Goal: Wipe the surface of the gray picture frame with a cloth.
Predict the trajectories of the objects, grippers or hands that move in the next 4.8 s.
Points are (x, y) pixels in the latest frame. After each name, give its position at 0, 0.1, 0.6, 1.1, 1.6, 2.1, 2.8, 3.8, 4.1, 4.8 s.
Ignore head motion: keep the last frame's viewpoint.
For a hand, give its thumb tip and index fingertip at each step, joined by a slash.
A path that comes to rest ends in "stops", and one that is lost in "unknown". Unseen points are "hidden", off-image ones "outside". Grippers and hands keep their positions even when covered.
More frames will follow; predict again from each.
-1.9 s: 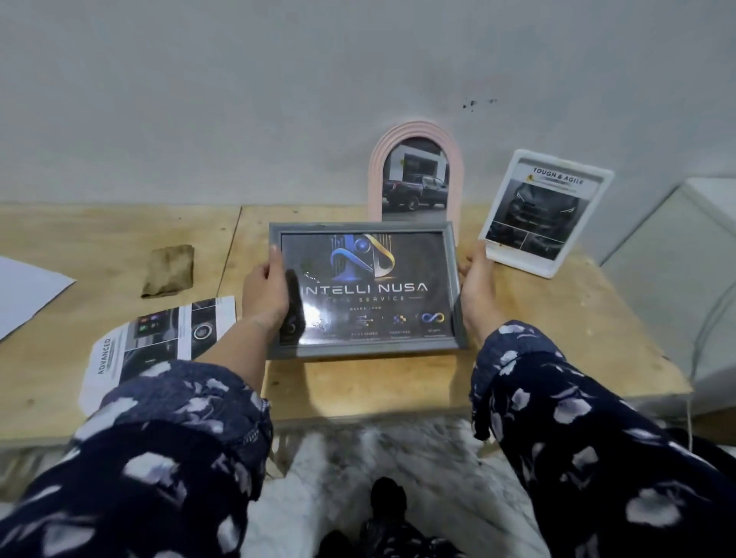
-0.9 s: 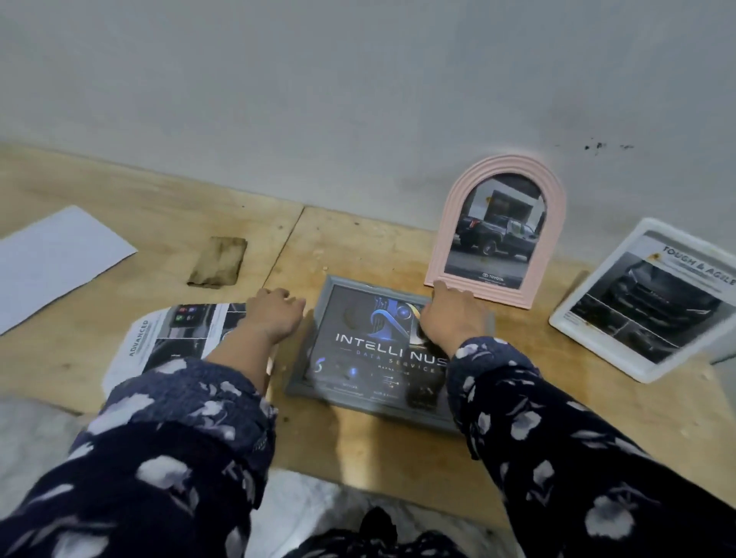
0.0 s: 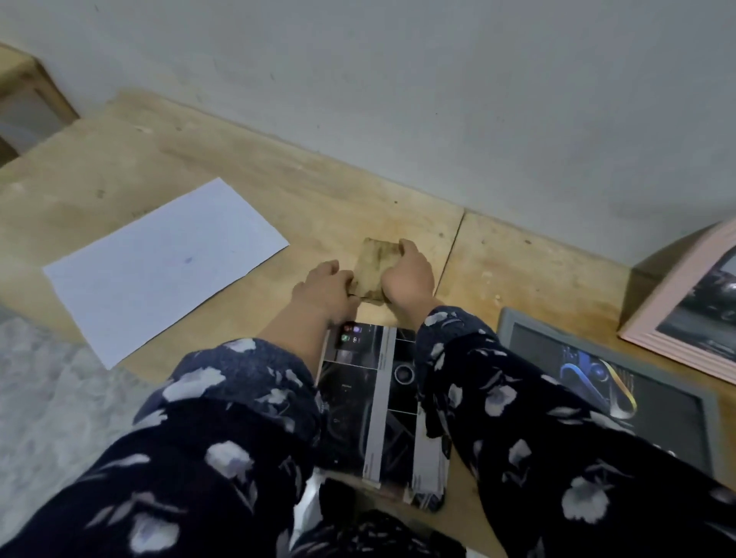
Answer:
brown cloth: (377, 268) (375, 271) (387, 259) (531, 279) (490, 345) (483, 431) (536, 457) (531, 498) (551, 509) (622, 533)
left hand: (358, 295)/(350, 274) (356, 303)/(350, 269) (348, 302)/(344, 270) (498, 396)/(458, 315) (498, 468)/(455, 351) (496, 467)/(452, 356) (480, 467)/(493, 391) (479, 449)/(499, 399) (497, 455)/(494, 403) (511, 469)/(495, 408)
right hand: (394, 276)/(402, 241) (388, 269)/(410, 239) (391, 255)/(389, 253) (546, 297)/(525, 281) (514, 348)/(496, 338) (496, 435)/(479, 405) (551, 462)/(515, 443) (548, 509)/(518, 474) (584, 528)/(542, 483) (642, 554)/(605, 503)

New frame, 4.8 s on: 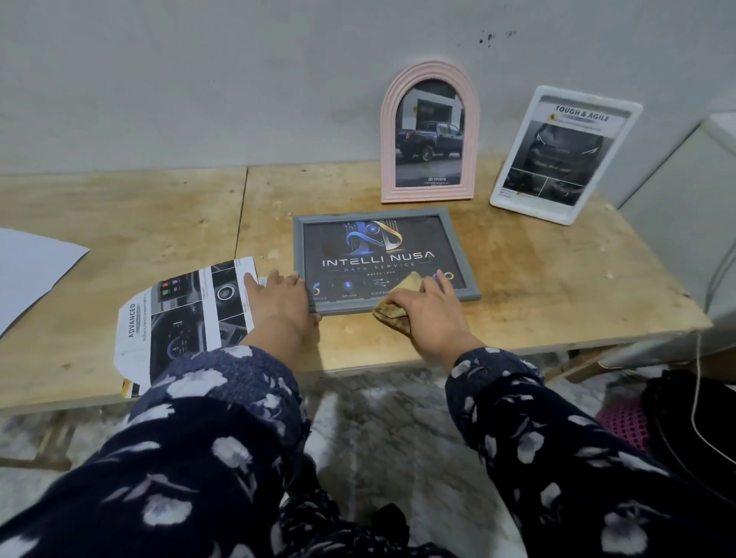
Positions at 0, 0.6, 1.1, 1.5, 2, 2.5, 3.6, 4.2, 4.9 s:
brown cloth: (398, 305) (479, 267) (436, 293) (381, 294) (353, 233) (325, 230) (364, 237) (393, 242) (399, 263)
left hand: (322, 309)/(300, 279) (347, 307)/(305, 288) (338, 307)/(305, 277) (339, 306)/(307, 278) (352, 308)/(300, 278) (349, 303)/(296, 265) (351, 305)/(296, 273) (350, 306)/(294, 265) (351, 303)/(294, 266)
right hand: (411, 308)/(384, 294) (493, 282)/(482, 258) (456, 303)/(438, 280) (397, 311)/(375, 297) (361, 237)/(342, 230) (326, 241)/(312, 238) (363, 253)/(350, 253) (408, 233)/(378, 234) (397, 271)/(374, 270)

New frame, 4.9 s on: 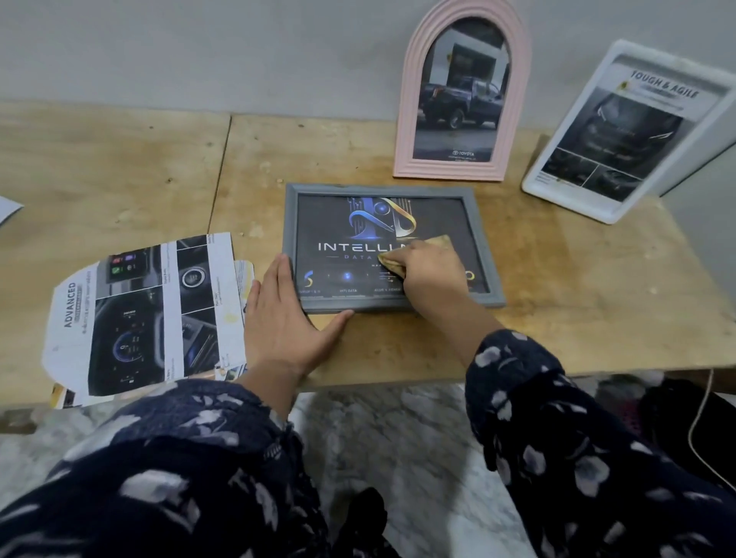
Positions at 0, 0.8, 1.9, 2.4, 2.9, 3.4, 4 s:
brown cloth: (412, 255) (453, 213) (450, 223) (452, 278) (472, 182) (463, 215) (478, 270)
left hand: (351, 305)/(282, 251) (351, 305)/(288, 252) (452, 295)/(375, 238) (456, 297)/(377, 242) (454, 294)/(377, 239) (453, 291)/(373, 238) (456, 293)/(372, 238)
right hand: (409, 266)/(380, 261) (453, 230)/(441, 223) (462, 232)/(441, 227) (469, 278)/(443, 268) (493, 181)/(461, 172) (483, 214)/(465, 210) (499, 267)/(476, 260)

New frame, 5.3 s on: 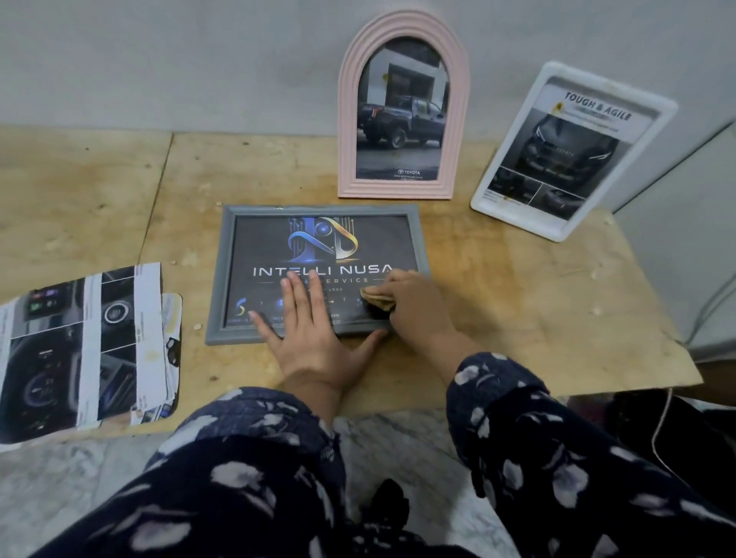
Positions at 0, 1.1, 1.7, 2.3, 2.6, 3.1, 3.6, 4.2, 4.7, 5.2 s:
brown cloth: (378, 297) (436, 329) (379, 326) (334, 323) (300, 321) (258, 324) (287, 294) (275, 184) (230, 216) (304, 218)
left hand: (383, 323)/(304, 266) (273, 336)/(196, 284) (273, 336)/(195, 285) (271, 335)/(196, 285) (272, 336)/(196, 285) (266, 334)/(191, 284) (251, 323)/(194, 286) (231, 233)/(220, 221) (222, 256)/(212, 237) (226, 256)/(214, 237)
right hand: (398, 299)/(369, 287) (431, 322)/(436, 322) (398, 334)/(386, 344) (353, 339)/(341, 346) (311, 322)/(301, 325) (267, 313)/(261, 323) (263, 267)/(251, 271) (270, 170)/(268, 183) (237, 207)/(232, 218) (312, 213)/(302, 221)

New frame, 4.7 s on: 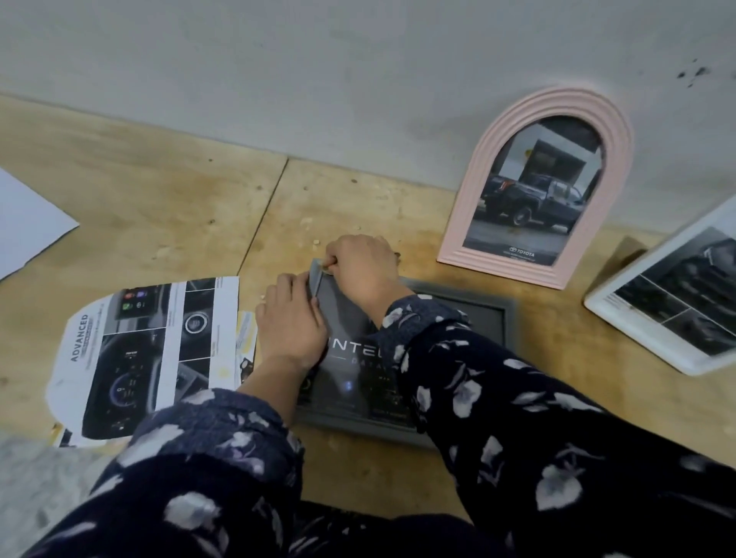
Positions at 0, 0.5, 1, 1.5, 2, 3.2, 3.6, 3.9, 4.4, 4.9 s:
brown cloth: (329, 263) (400, 279) (452, 295) (583, 333) (541, 320) (510, 425) (514, 432) (516, 438) (517, 463) (540, 499)
left hand: (311, 300)/(305, 277) (314, 301)/(307, 278) (315, 302)/(307, 278) (316, 301)/(309, 278) (315, 301)/(306, 277) (317, 298)/(308, 275) (346, 309)/(310, 277) (369, 444)/(297, 344) (360, 432)/(281, 367) (360, 434)/(281, 370)
right hand: (338, 256)/(329, 264) (409, 277)/(396, 281) (463, 296)/(451, 305) (527, 314)/(517, 312) (554, 302)/(543, 293) (527, 433)/(521, 421) (532, 445)/(519, 426) (531, 451)/(521, 442) (538, 494)/(513, 449) (565, 515)/(534, 492)

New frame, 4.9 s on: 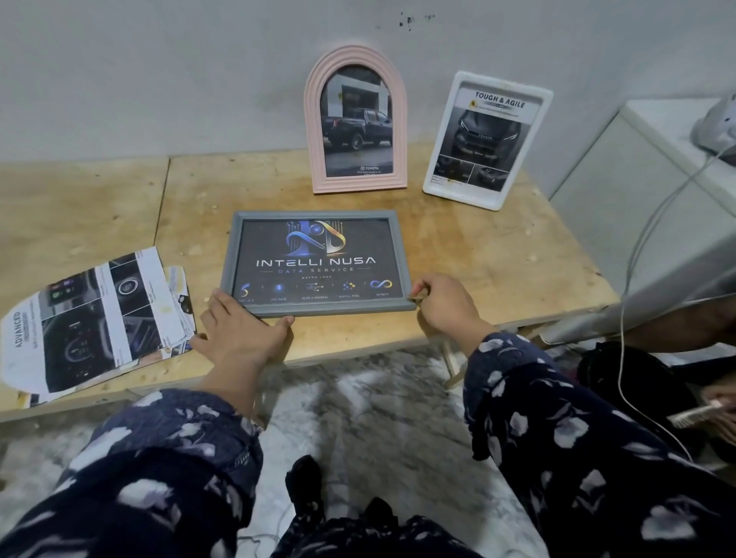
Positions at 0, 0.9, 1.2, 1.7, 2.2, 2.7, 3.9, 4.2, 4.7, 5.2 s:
gray picture frame: (316, 261) (316, 261) (316, 261) (316, 261) (316, 261) (316, 261) (267, 227) (150, 202) outside outside
brown cloth: (419, 297) (445, 273) (447, 283) (451, 294) (457, 297) (484, 306) (377, 286) (297, 245) (137, 222) (95, 240)
left hand: (289, 311)/(211, 287) (317, 306)/(225, 269) (317, 305)/(225, 273) (317, 306)/(223, 273) (318, 306)/(223, 276) (315, 306)/(224, 277) (151, 227)/(166, 245) (2, 227)/(46, 247) outside outside
right hand: (435, 298)/(414, 295) (409, 272)/(402, 274) (410, 278)/(402, 281) (410, 287)/(404, 290) (414, 285)/(408, 289) (431, 300)/(427, 297) (373, 255)/(361, 247) (276, 211)/(268, 201) (108, 184)/(107, 170) (91, 198)/(74, 201)

